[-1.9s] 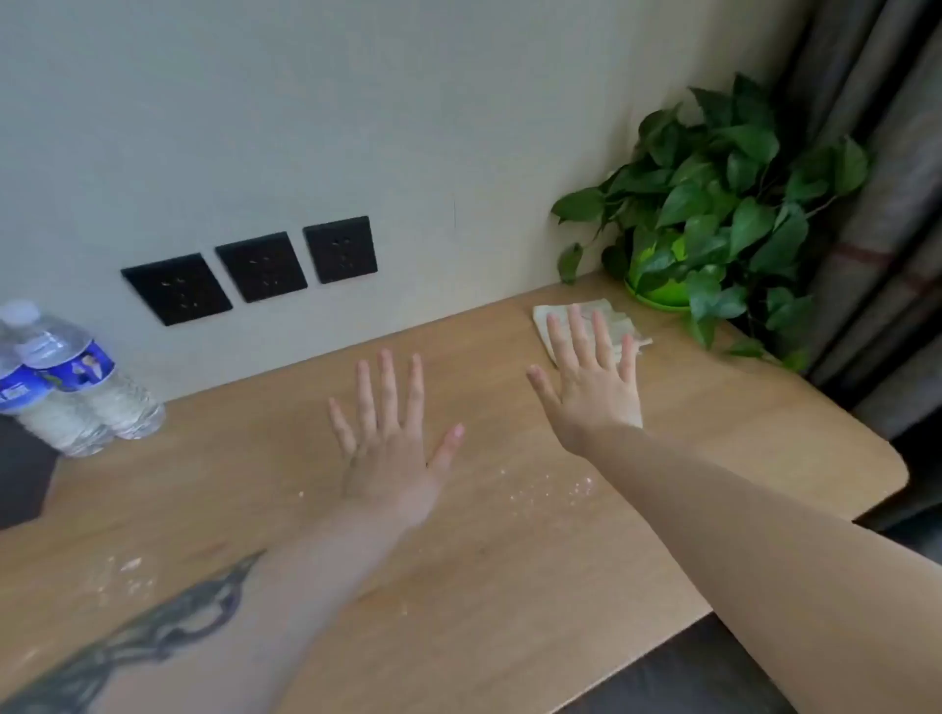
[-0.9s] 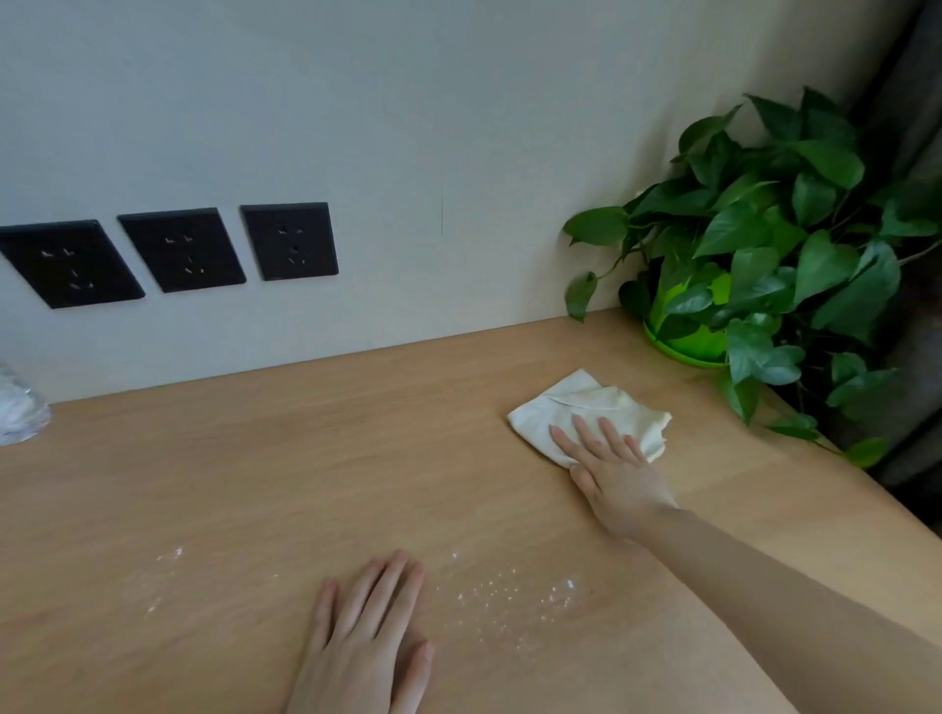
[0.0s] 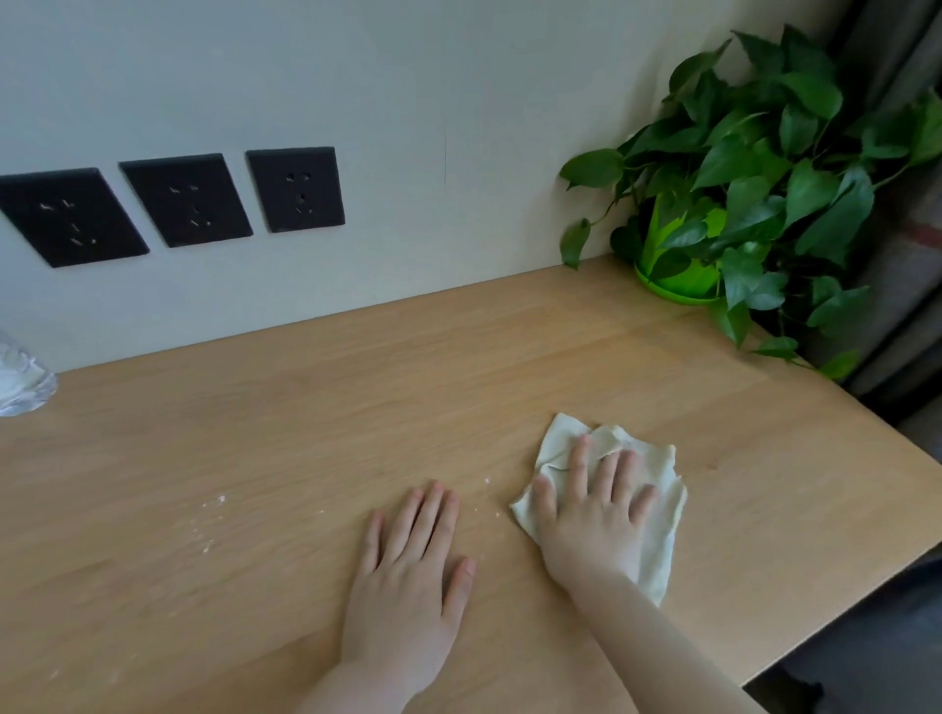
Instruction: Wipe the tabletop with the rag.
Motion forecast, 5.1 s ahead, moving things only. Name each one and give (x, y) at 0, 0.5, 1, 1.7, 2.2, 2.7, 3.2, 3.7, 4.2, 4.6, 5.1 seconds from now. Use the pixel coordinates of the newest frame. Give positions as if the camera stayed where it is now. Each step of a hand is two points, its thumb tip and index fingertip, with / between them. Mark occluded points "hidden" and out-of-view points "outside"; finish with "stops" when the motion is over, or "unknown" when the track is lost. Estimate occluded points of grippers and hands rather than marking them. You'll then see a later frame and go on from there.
pale cream rag: (601, 493) (567, 537) (547, 470) (559, 522) (328, 513) (353, 507) (189, 618) (266, 538) outside (119, 618) outside
left hand: (471, 560)/(452, 498) (449, 566)/(416, 491) (428, 563)/(389, 485) (338, 639)/(302, 563) outside/(195, 644) outside/(143, 647) outside/(74, 699) outside outside outside outside
right hand: (547, 474)/(594, 435) (506, 559)/(504, 491) (523, 482)/(538, 423) (535, 530)/(541, 470) (310, 532)/(283, 495) (317, 534)/(324, 459) (182, 636)/(137, 611) (238, 533)/(227, 495) outside (63, 614)/(103, 550) outside/(39, 641)

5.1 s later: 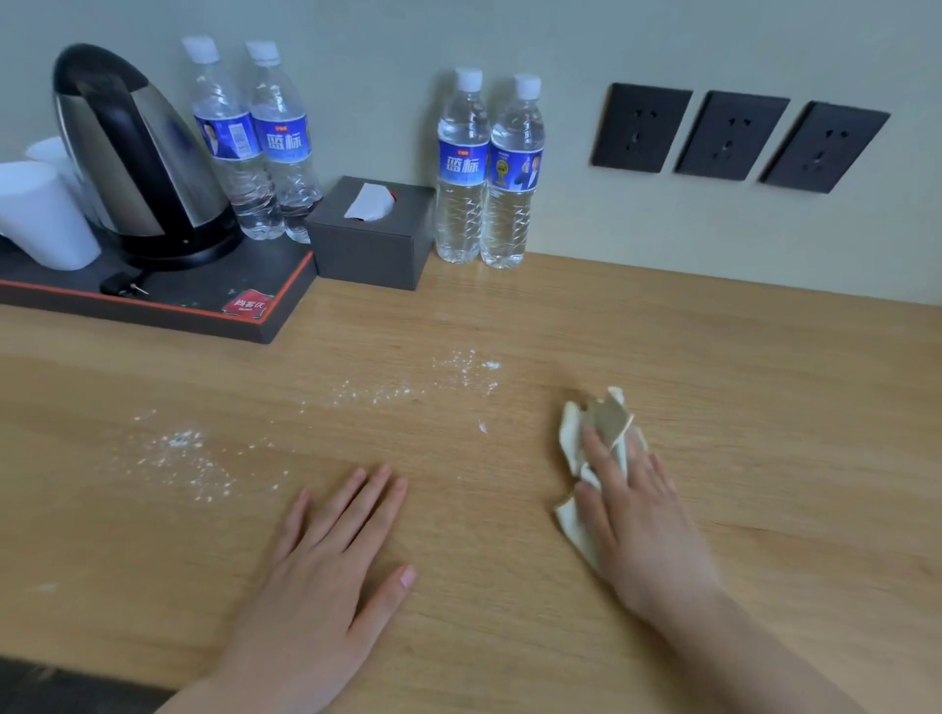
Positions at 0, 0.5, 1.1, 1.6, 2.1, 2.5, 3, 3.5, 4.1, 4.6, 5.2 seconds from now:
pale cream rag: (606, 471) (493, 358) (534, 420) (418, 457) (492, 445) (304, 399) (382, 423) (241, 508) (136, 438) (146, 431) (228, 576)
left hand: (414, 564)/(405, 474) (396, 560)/(385, 467) (310, 562)/(324, 495) (305, 549)/(317, 498) (276, 518)/(290, 475) (125, 478)/(156, 421) (46, 476)/(77, 410) outside/(49, 404) outside/(40, 402) outside/(40, 404) outside/(32, 409)
right hand: (584, 478)/(587, 418) (466, 354)/(470, 334) (509, 412)/(517, 370) (387, 482)/(375, 420) (461, 427)/(494, 390) (274, 391)/(288, 351) (351, 411)/(384, 384) (181, 514)/(259, 454) (81, 449)/(109, 395) (111, 422)/(171, 356) (207, 573)/(260, 488)

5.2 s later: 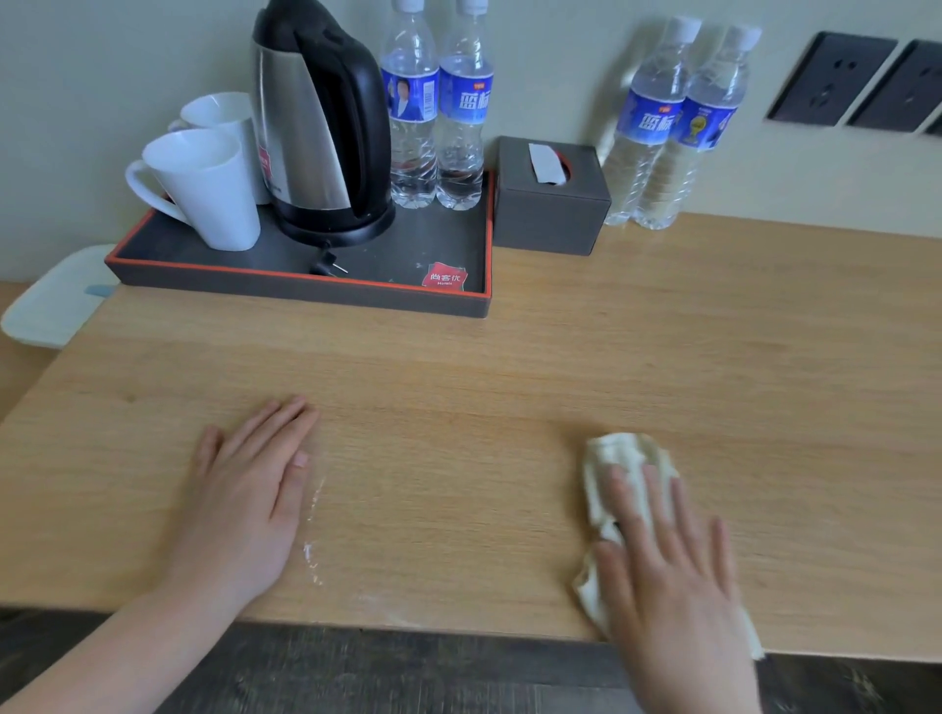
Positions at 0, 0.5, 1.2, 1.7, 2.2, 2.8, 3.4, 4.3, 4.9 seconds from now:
pale cream rag: (645, 537) (309, 468) (309, 409) (315, 515) (52, 467) (139, 381) (556, 491) (869, 478) outside
left hand: (301, 447)/(317, 399) (174, 472)/(206, 426) (115, 496)/(98, 436) (10, 472)/(13, 423) outside outside (420, 465)/(420, 388) (609, 451)/(586, 385) (697, 443)/(680, 381)
right hand: (616, 537)/(632, 457) (269, 450)/(267, 393) (255, 404)/(276, 340) (251, 552)/(267, 470) outside (84, 382)/(109, 321) (522, 489)/(537, 418) (834, 454)/(847, 404) (940, 505)/outside

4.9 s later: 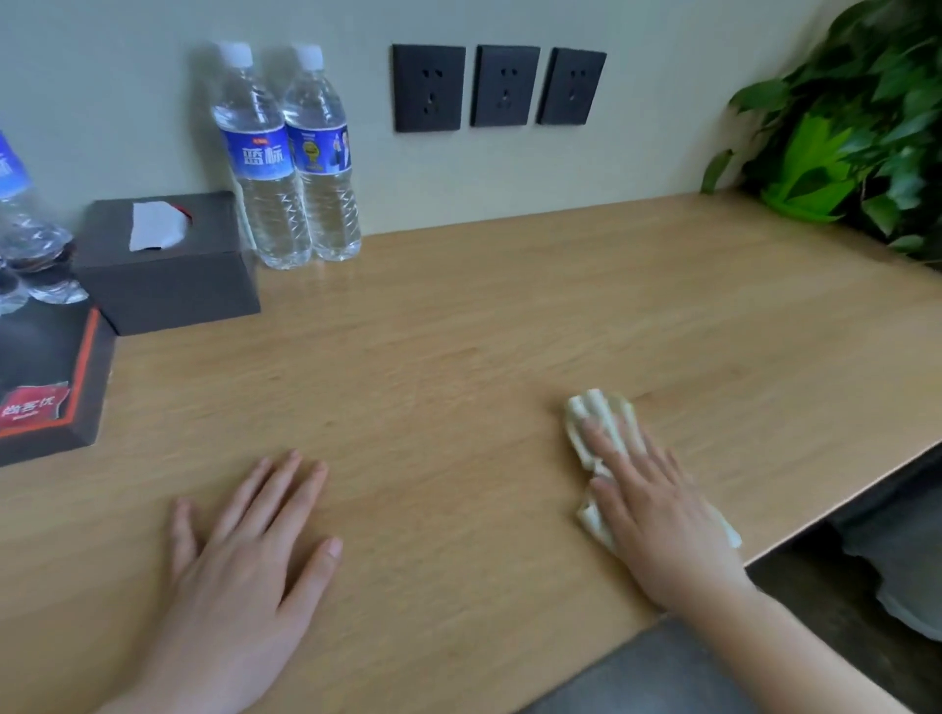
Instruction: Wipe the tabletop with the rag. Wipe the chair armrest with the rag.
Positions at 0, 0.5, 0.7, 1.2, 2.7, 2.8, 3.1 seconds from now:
pale cream rag: (626, 471) (514, 423) (651, 469) (663, 369) hidden outside outside
left hand: (333, 526)/(326, 446) (394, 489)/(383, 443) (499, 447)/(490, 405) (570, 438)/(557, 393) unknown
right hand: (601, 470)/(592, 408) (480, 426)/(466, 374) (623, 478)/(601, 417) (638, 353)/(642, 321) unknown

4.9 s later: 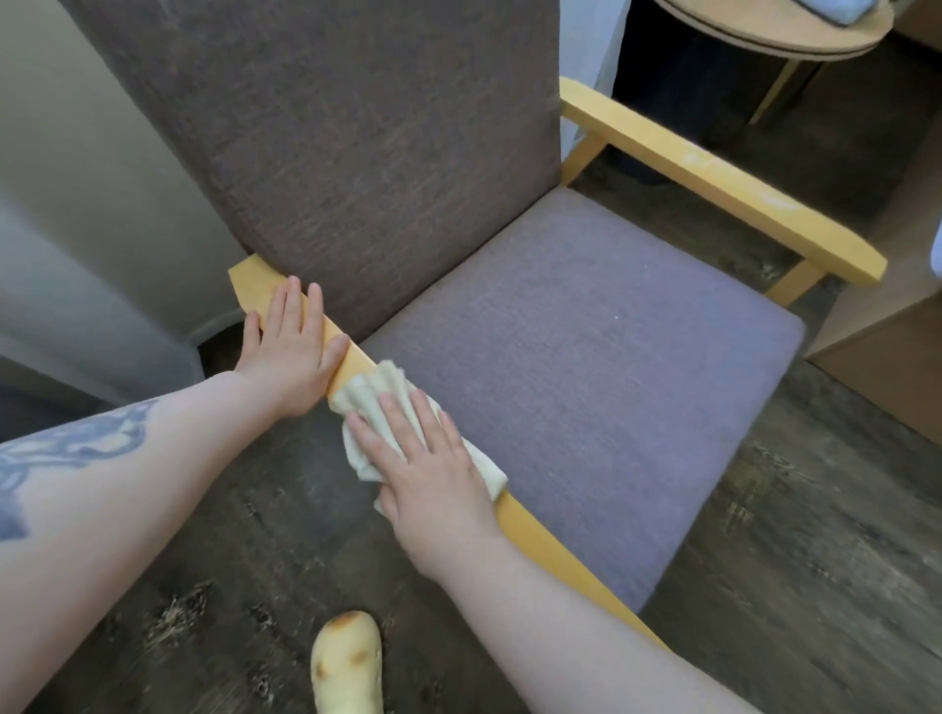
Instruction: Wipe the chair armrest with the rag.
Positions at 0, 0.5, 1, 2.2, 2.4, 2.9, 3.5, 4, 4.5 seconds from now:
pale cream rag: (400, 430) (567, 589) (511, 535) (476, 490) (422, 437) (543, 554) (556, 569) (468, 484) (818, 273)
left hand: (339, 334)/(310, 285) (373, 363)/(336, 314) (378, 380)/(337, 332) (372, 364)/(325, 327) (357, 361)/(320, 322) (349, 349)/(323, 321) (357, 360)/(324, 320) (368, 357)/(326, 317) (633, 322)/(600, 276)
right hand: (386, 478)/(358, 405) (554, 664)/(508, 576) (500, 606)/(467, 520) (449, 560)/(422, 465) (396, 477)/(376, 397) (505, 634)/(483, 549) (521, 586)/(504, 553) (421, 530)/(419, 457) (794, 285)/(779, 244)

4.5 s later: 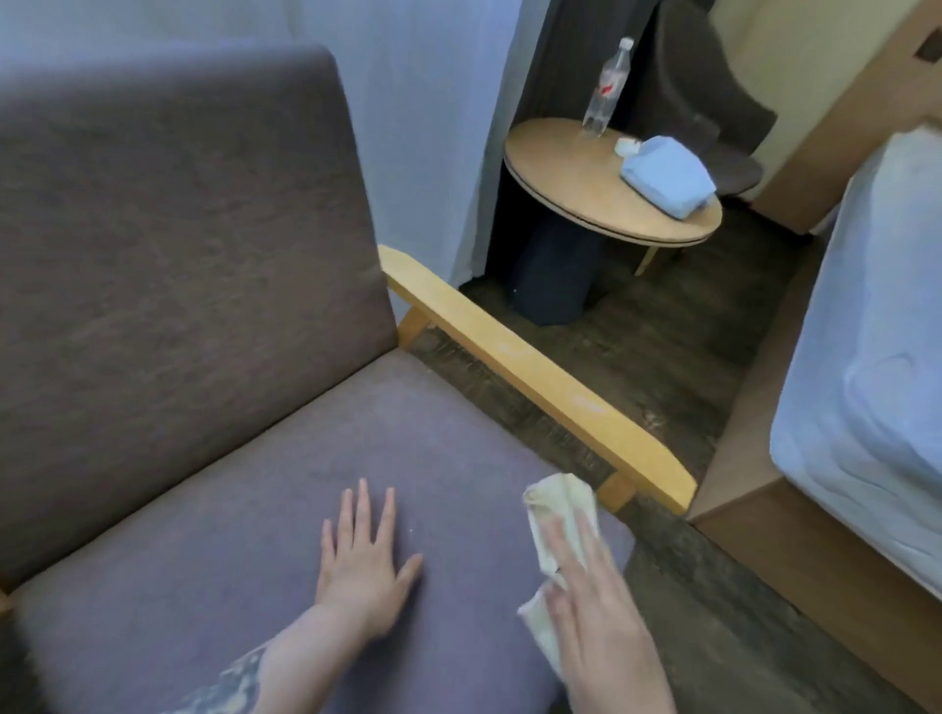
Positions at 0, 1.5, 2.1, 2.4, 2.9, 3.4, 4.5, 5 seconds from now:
pale cream rag: (564, 552) (491, 334) (518, 348) (478, 344) (552, 385) (554, 391) (561, 412) (605, 445)
left hand: (419, 544)/(386, 481) (480, 502)/(469, 455) (410, 502)/(395, 475) (409, 509)/(396, 474) (411, 493)/(393, 480) (412, 495)/(394, 479) (409, 513)/(394, 477) (416, 506)/(404, 465)
right hand: (536, 567)/(527, 502) (477, 360)/(453, 321) (488, 352)/(510, 310) (479, 363)/(449, 325) (539, 416)/(532, 356) (553, 427)/(532, 369) (576, 444)/(538, 395) (627, 466)/(598, 418)

